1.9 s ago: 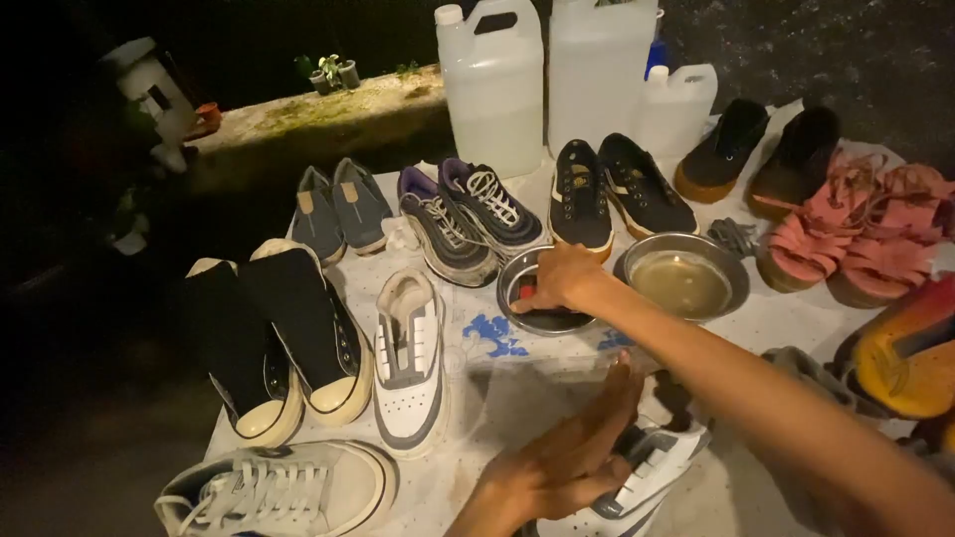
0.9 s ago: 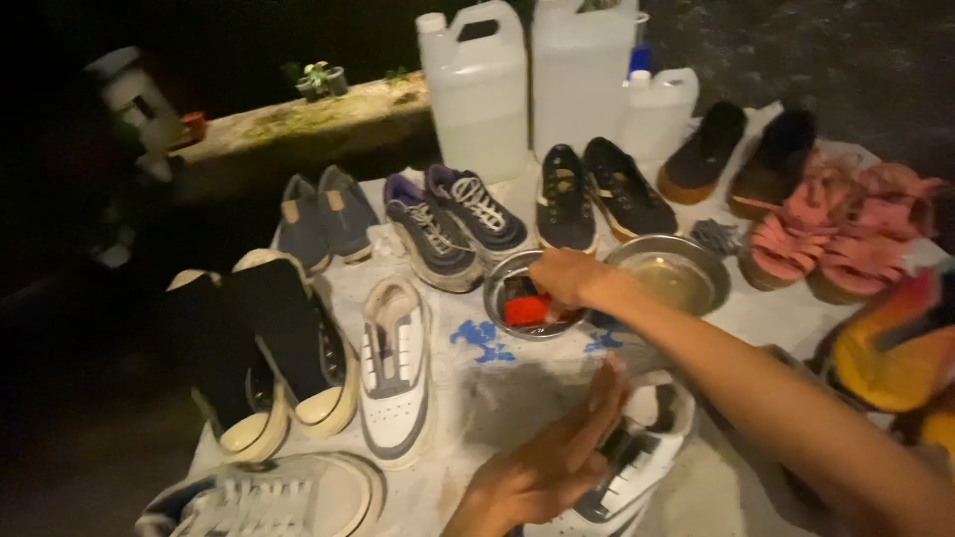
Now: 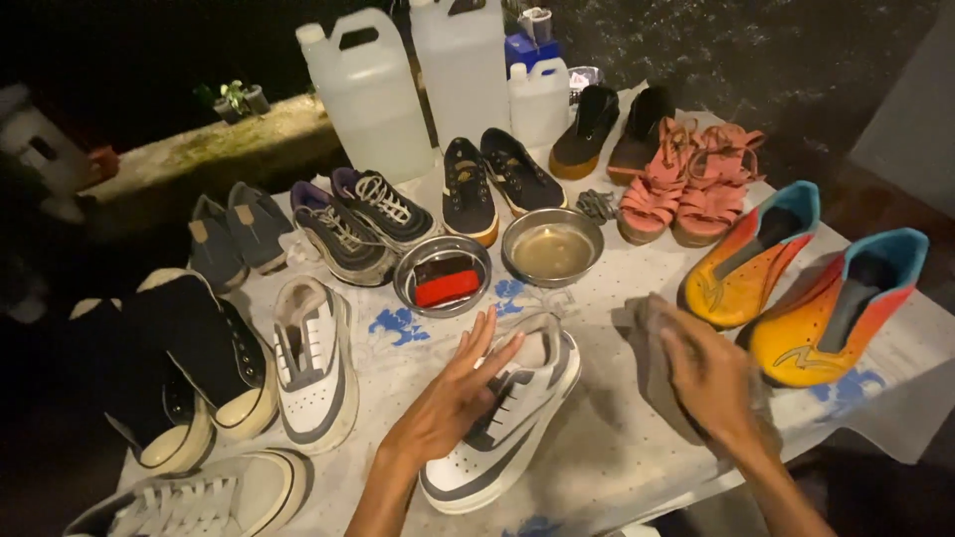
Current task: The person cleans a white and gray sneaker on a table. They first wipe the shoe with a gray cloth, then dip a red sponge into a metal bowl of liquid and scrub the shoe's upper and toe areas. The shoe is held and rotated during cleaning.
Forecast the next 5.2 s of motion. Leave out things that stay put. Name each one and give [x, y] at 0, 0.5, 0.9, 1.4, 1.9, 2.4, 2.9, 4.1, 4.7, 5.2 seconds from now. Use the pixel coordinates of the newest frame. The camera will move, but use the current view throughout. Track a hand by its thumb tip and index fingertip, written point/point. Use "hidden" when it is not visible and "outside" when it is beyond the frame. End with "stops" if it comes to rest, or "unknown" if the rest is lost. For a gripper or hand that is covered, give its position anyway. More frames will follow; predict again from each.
white and gray sneaker: [510, 413] [501, 424] [506, 423] [502, 425] [503, 411] [494, 419] [500, 407] [492, 418] [503, 426] [509, 407]
gray cloth: [679, 373] [682, 427] [674, 440] [667, 437] [631, 464] [634, 470] [619, 473] [604, 481] [577, 488] [587, 430]
left hand: [485, 393]/[523, 335] [486, 379]/[517, 332] [492, 383]/[514, 329] [491, 379]/[506, 325] [476, 376]/[496, 320] [465, 379]/[487, 321] [456, 376]/[480, 320] [443, 371]/[472, 322] [503, 450]/[501, 355] [523, 470]/[513, 378]
right hand: [664, 333]/[657, 302] [558, 358]/[539, 324] [572, 414]/[553, 388] [557, 368]/[569, 332] [506, 470]/[501, 426] [525, 391]/[516, 363] [544, 468]/[504, 471] [564, 431]/[523, 428] [620, 418]/[583, 394] [569, 356]/[495, 354]

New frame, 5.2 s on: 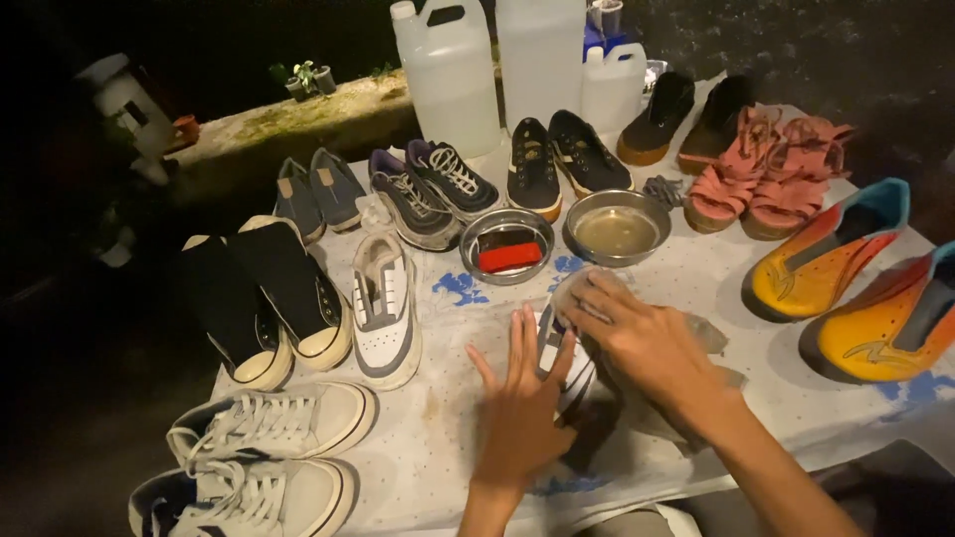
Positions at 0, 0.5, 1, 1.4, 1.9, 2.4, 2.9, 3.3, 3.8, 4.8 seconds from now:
gray cloth: [657, 373] [662, 359] [654, 385] [645, 399] [641, 404] [629, 395] [639, 379] [649, 383] [641, 388] [649, 382]
left hand: [572, 424]/[577, 331] [561, 411]/[568, 392] [576, 442]/[535, 345] [592, 451]/[521, 335] [585, 449]/[507, 343] [586, 447]/[504, 339] [584, 443]/[508, 346] [587, 450]/[504, 339] [592, 444]/[515, 344] [588, 454]/[511, 344]
right hand: [631, 321]/[561, 309] [613, 356]/[594, 352] [624, 367]/[591, 356] [632, 350]/[598, 322] [633, 386]/[602, 391] [596, 354]/[553, 355] [624, 387]/[575, 372] [621, 370]/[597, 355] [586, 371]/[571, 362] [626, 369]/[595, 356]

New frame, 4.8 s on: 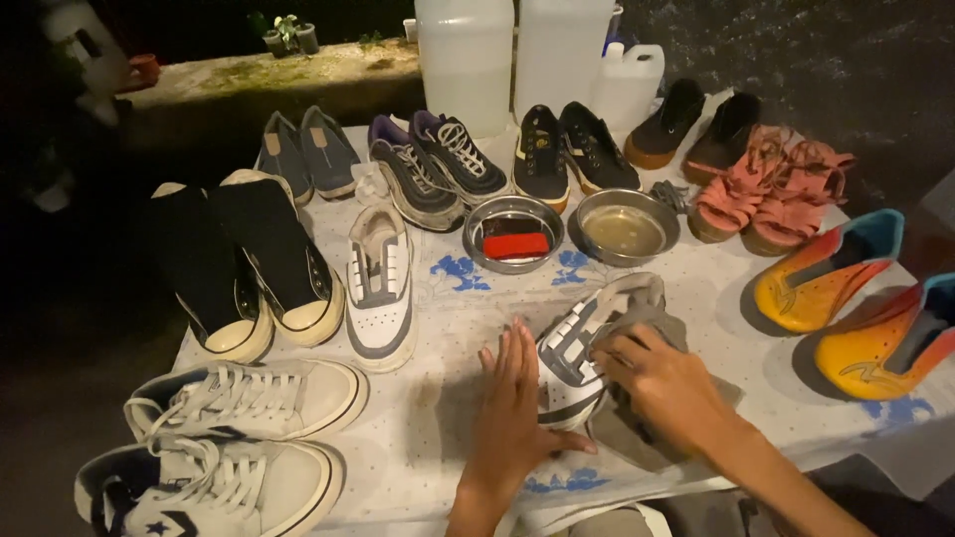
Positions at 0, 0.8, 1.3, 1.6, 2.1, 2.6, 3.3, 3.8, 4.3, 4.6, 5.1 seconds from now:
white and gray sneaker: [582, 346] [593, 347] [589, 347] [590, 347] [584, 350] [589, 347] [592, 345] [585, 354] [603, 348] [626, 354] [626, 354]
gray cloth: [654, 385] [660, 396] [657, 395] [658, 396] [652, 403] [658, 391] [656, 397] [649, 390] [664, 408] [700, 421] [779, 393]
left hand: [596, 454]/[524, 336] [595, 453]/[523, 336] [599, 453]/[522, 337] [600, 451]/[523, 333] [598, 446]/[523, 331] [600, 446]/[525, 331] [602, 451]/[526, 333] [599, 455]/[525, 332] [604, 457]/[528, 331] [700, 489]/[688, 370] [676, 418]/[640, 322]
right hand: [631, 371]/[601, 354] [670, 366]/[624, 341] [650, 364]/[590, 330] [624, 377]/[611, 360] [597, 355]/[580, 329] [612, 382]/[589, 378] [643, 394]/[597, 357] [620, 373]/[618, 323] [691, 397]/[665, 360] [727, 377]/[706, 382] [882, 349]/[852, 387]

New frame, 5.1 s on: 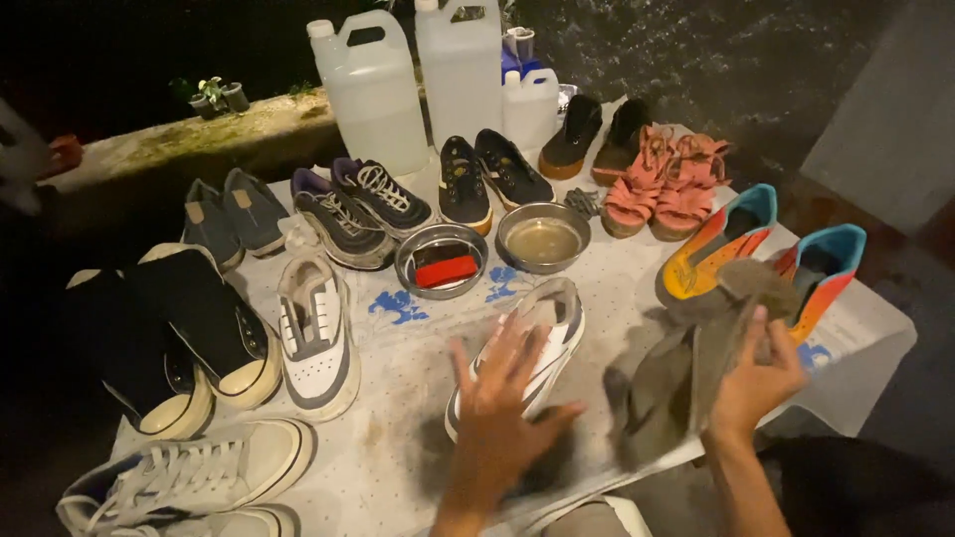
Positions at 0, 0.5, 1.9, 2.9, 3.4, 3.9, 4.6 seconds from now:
white and gray sneaker: [534, 355] [540, 355] [534, 363] [531, 352] [509, 356] stops
gray cloth: [689, 365] [616, 400] [603, 398] [576, 399] [586, 380] [583, 383] [593, 372]
left hand: [590, 407]/[544, 325] [550, 421]/[516, 312] [558, 446]/[507, 308] [529, 444]/[492, 299] [507, 427]/[483, 292] [503, 419]/[479, 292] [500, 417]/[480, 294]
right hand: [762, 310]/[745, 348] [569, 359]/[563, 324] [521, 414]/[539, 356] [572, 374]/[546, 358] [529, 379]/[497, 348] [532, 360]/[521, 334] [550, 357]/[538, 329]

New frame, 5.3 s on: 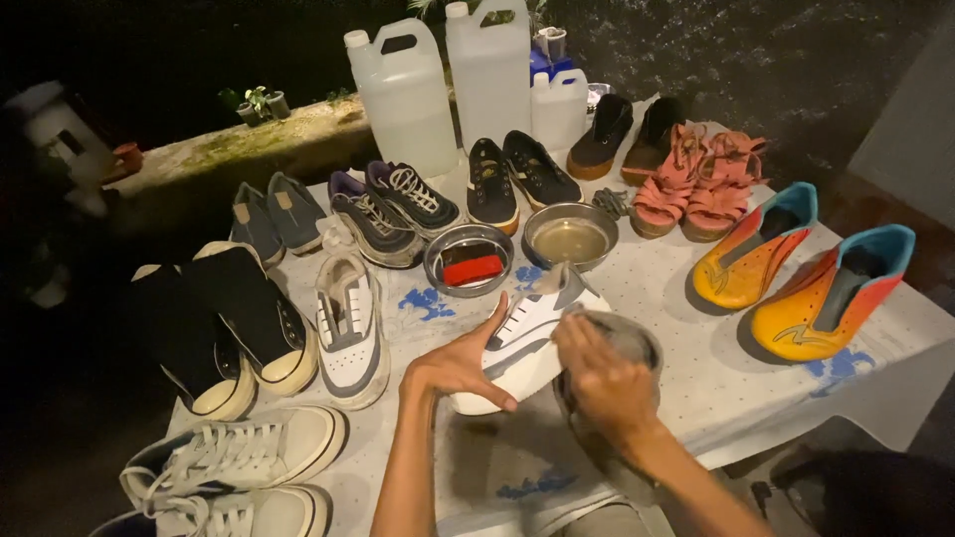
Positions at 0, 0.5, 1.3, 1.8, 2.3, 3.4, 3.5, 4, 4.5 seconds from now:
gray cloth: [612, 380] [654, 375] [639, 340] stops
red sponge brush: [472, 270] [472, 270] [472, 270] [463, 269] [464, 233] [469, 224] [469, 222] [459, 217] [458, 230]
left hand: [517, 408]/[505, 291] [484, 426]/[496, 314] [476, 369]/[475, 309] [455, 352]/[481, 320] [439, 353]/[475, 316] [461, 363]/[487, 323] [465, 362]/[488, 326] [460, 361]/[494, 329] [459, 354]/[487, 322]
right hand: [598, 360]/[554, 329] [638, 326]/[636, 288] [534, 302]/[558, 281] [473, 284]/[470, 257] [468, 247]/[465, 226] [467, 238]/[442, 205] [468, 236]/[445, 207] [465, 232]/[441, 205] [470, 245]/[437, 223]

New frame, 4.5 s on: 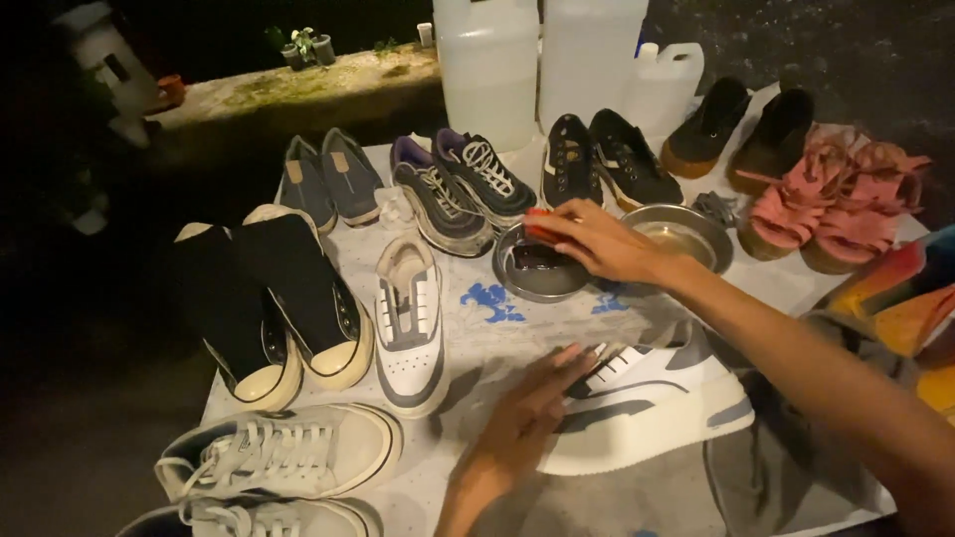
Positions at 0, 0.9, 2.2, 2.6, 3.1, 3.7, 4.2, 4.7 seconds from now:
red sponge brush: [546, 228] [549, 250] [650, 195] [657, 244] [674, 214] [698, 209] [682, 205] [697, 173]
left hand: [561, 397]/[591, 358] [548, 408]/[589, 358] [564, 404]/[590, 360] [561, 397]/[590, 356] [557, 401]/[592, 366] [607, 470]/[631, 367] [607, 442]/[632, 361] [607, 451]/[634, 365]
right hand: [557, 249]/[525, 219] [562, 261]/[531, 237] [658, 218]/[650, 182] [667, 263]/[663, 240] [683, 236]/[672, 194] [697, 227]/[697, 182] [687, 235]/[667, 190] [705, 209]/[680, 160]

